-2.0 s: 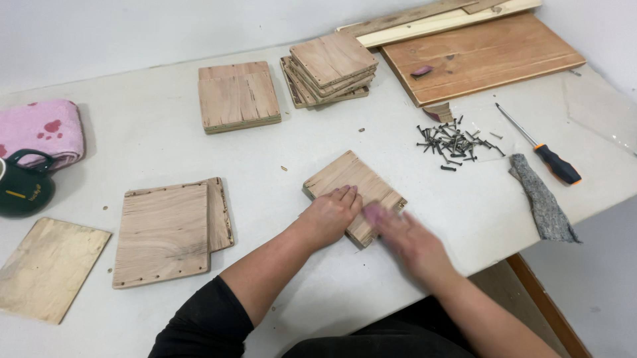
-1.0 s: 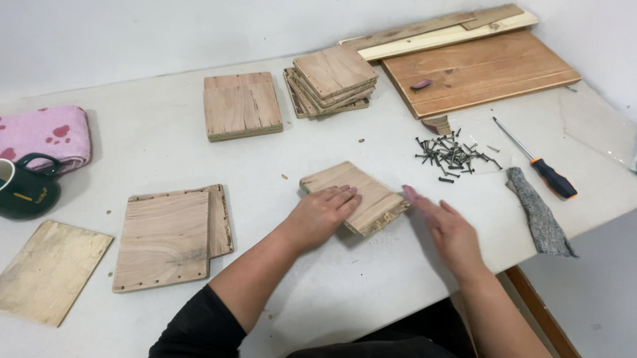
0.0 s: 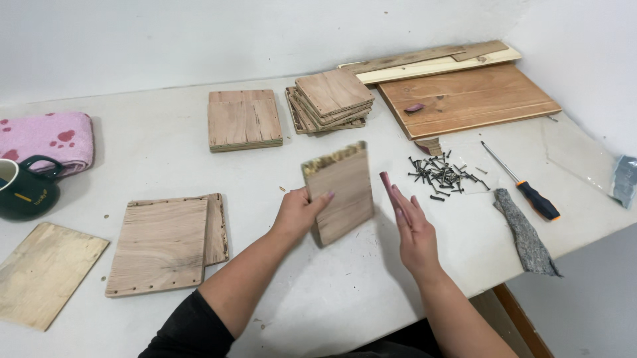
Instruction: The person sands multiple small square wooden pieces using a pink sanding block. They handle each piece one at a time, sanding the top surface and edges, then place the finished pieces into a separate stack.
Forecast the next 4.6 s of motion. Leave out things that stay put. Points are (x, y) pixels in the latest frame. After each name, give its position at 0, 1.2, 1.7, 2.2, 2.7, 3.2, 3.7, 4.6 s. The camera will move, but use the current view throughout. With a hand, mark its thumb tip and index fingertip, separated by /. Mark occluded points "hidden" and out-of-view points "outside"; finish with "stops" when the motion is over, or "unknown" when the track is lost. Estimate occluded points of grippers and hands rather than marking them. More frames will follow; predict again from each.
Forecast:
square plywood piece with a rough yellow-black edge: (340, 194) (340, 209) (342, 207) (344, 208) (361, 185) (365, 204) (352, 192) (160, 227)
pink sanding block: (388, 187) (385, 222) (383, 214) (384, 216) (361, 240) (404, 185) (411, 193) (409, 212)
left hand: (327, 196)/(323, 202) (323, 191)/(327, 191) (328, 191)/(330, 191) (328, 189)/(330, 190) (330, 189)/(333, 182) (348, 205)/(348, 201) (341, 205)/(341, 192) (174, 270)/(185, 266)
right hand: (398, 210)/(392, 189) (390, 254)/(380, 226) (384, 244)/(377, 220) (382, 245)/(375, 218) (384, 234)/(368, 229) (428, 177)/(420, 169) (414, 214)/(417, 195) (427, 223)/(427, 213)

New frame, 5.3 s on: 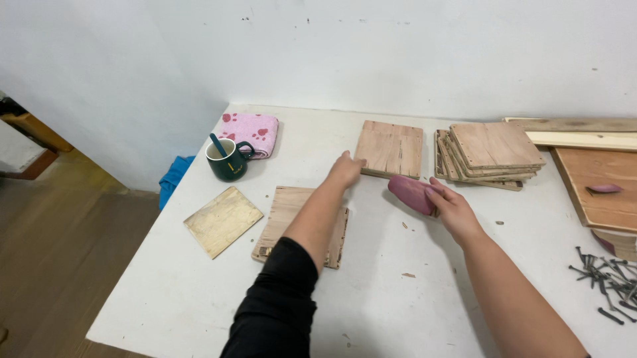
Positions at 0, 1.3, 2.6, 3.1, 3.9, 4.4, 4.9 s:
square plywood piece with green-flecked edges: (389, 152) (454, 279) (474, 304) (466, 308) (461, 303) (474, 306) (509, 297)
pink sanding block: (412, 194) (448, 268) (481, 282) (510, 306) (483, 314) (451, 319) (573, 295)
left hand: (367, 159)/(349, 152) (426, 247)/(428, 235) (470, 240)/(473, 251) (459, 241)/(462, 252) (456, 239)/(459, 249) (470, 240)/(471, 248) (516, 311)/(527, 292)
right hand: (428, 191)/(426, 184) (452, 296)/(441, 273) (474, 309)/(472, 284) (495, 319)/(508, 293) (478, 341)/(487, 302) (451, 345)/(449, 321) (547, 320)/(551, 288)

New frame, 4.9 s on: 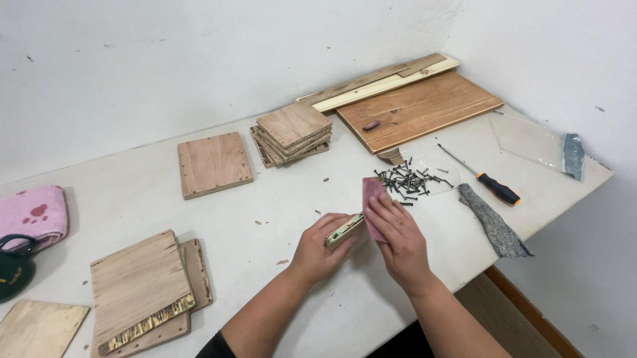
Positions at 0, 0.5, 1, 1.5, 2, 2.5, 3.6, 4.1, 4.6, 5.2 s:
square plywood piece with green-flecked edges: (349, 231) (360, 218) (356, 230) (355, 229) (360, 227) (354, 224) stops
pink sanding block: (374, 205) (337, 224) (381, 191) (372, 189) (385, 198) (380, 228) (379, 216) (373, 224) (381, 205) (378, 203)
left hand: (357, 237)/(356, 220) (346, 241)/(346, 235) (356, 237)/(356, 230) (354, 236)/(353, 226) (354, 237)/(352, 226) (349, 233)/(348, 221) stops
right hand: (370, 231)/(362, 208) (335, 255)/(326, 232) (381, 219)/(374, 203) (376, 211)/(369, 199) (401, 195)/(382, 191) (380, 223)/(369, 233) (382, 217)/(372, 230) (374, 223)/(368, 230) (389, 211)/(377, 215) (393, 213)/(382, 229)

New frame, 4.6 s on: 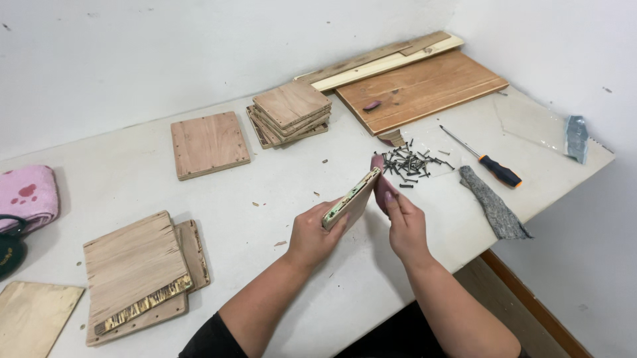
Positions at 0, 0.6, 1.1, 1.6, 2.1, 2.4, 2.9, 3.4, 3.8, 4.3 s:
square plywood piece with green-flecked edges: (353, 203) (356, 201) (353, 202) (332, 194) (345, 185) (356, 185) (347, 209) (353, 208) stops
pink sanding block: (383, 188) (380, 186) (371, 210) (388, 198) (392, 193) (396, 188) (387, 197) (373, 212) (382, 185) (372, 211)
left hand: (348, 214)/(345, 206) (351, 214)/(349, 205) (350, 214)/(346, 206) (324, 193)/(317, 190) (335, 201)/(331, 184) (328, 202)/(322, 184) (330, 211)/(336, 191) (336, 208)/(348, 194) stops
right hand: (391, 194)/(379, 198) (395, 196)/(384, 212) (375, 208)/(371, 197) (407, 206)/(394, 211) (406, 186)/(403, 172) (411, 183)/(404, 171) (401, 201)/(401, 194) (379, 213)/(372, 205) (393, 205)/(389, 194) (376, 209)/(370, 202)

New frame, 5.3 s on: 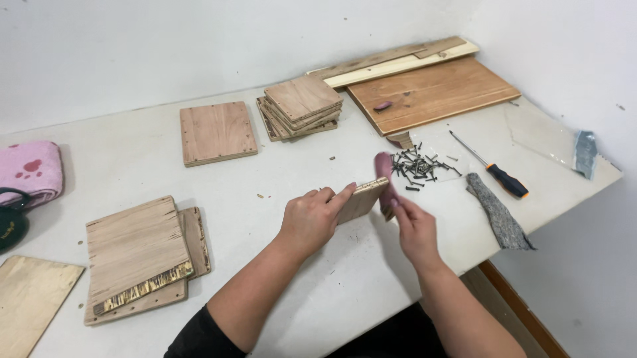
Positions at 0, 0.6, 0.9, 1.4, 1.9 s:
square plywood piece with green-flecked edges: (358, 201) (361, 189) (334, 206) (343, 211) (347, 212)
pink sanding block: (386, 185) (399, 204) (369, 179) (378, 192) (366, 227)
left hand: (340, 202)/(351, 188) (335, 198)/(326, 191) (331, 201)/(328, 183) (335, 205)/(340, 187) (338, 208)/(345, 191)
right hand: (393, 206)/(389, 198) (407, 199)/(403, 189) (388, 196)/(382, 184) (391, 210)/(386, 195) (371, 225)/(366, 216)

